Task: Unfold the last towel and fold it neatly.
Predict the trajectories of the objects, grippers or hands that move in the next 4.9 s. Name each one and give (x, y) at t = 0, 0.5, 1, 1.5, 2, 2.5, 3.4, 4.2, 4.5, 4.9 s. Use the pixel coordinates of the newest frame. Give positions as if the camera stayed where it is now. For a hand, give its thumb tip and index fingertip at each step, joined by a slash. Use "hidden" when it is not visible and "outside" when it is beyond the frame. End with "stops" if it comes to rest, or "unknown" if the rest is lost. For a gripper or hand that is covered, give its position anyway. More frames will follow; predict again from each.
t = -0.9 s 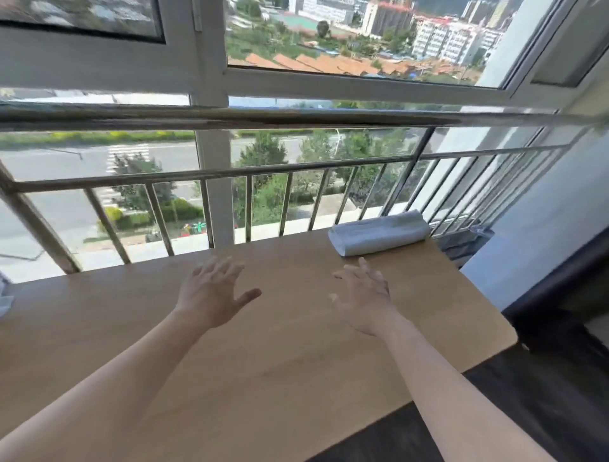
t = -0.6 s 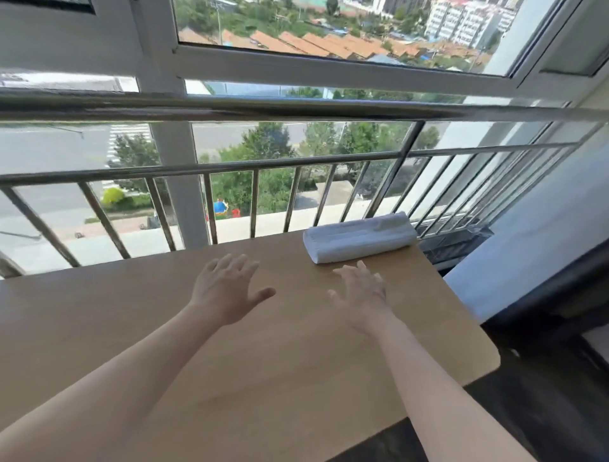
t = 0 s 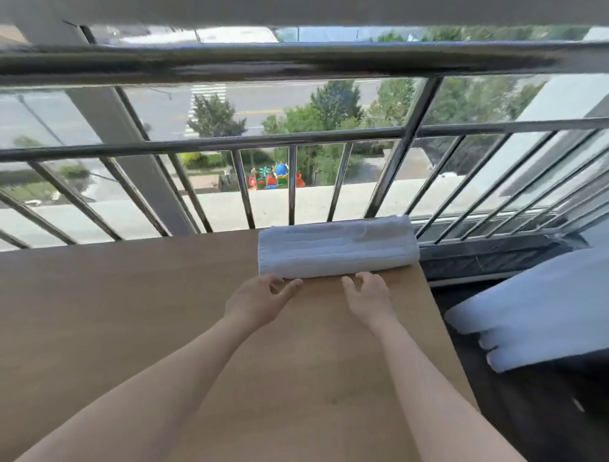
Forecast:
folded white textured towel: (338, 248) (337, 249) (334, 248) (301, 244) (146, 279) outside outside outside outside outside
left hand: (300, 282)/(283, 287) (307, 253)/(295, 283) (298, 247)/(288, 270) (256, 240)/(250, 259) (55, 300)/(23, 305) outside outside outside outside outside
right hand: (346, 278)/(358, 277) (364, 245)/(368, 273) (357, 250)/(369, 263) (323, 241)/(337, 239) (158, 279)/(185, 261) outside outside outside outside outside

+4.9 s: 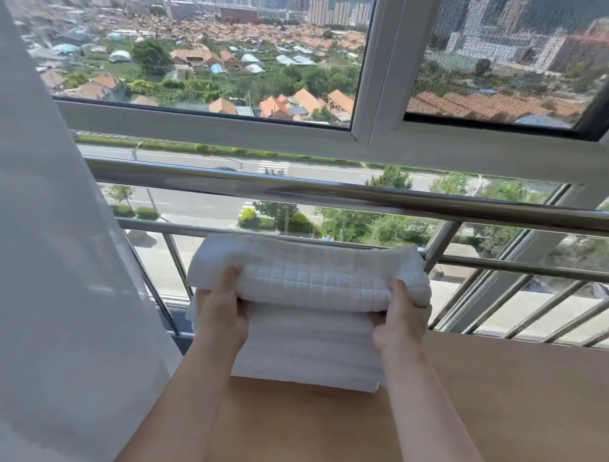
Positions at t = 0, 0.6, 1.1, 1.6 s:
left hand: (242, 260)/(235, 254) (237, 268)/(230, 272) (227, 265)/(210, 266) (301, 279)/(296, 256)
right hand: (383, 275)/(401, 281) (397, 281)/(406, 303) (412, 278)/(410, 308) (337, 283)/(341, 258)

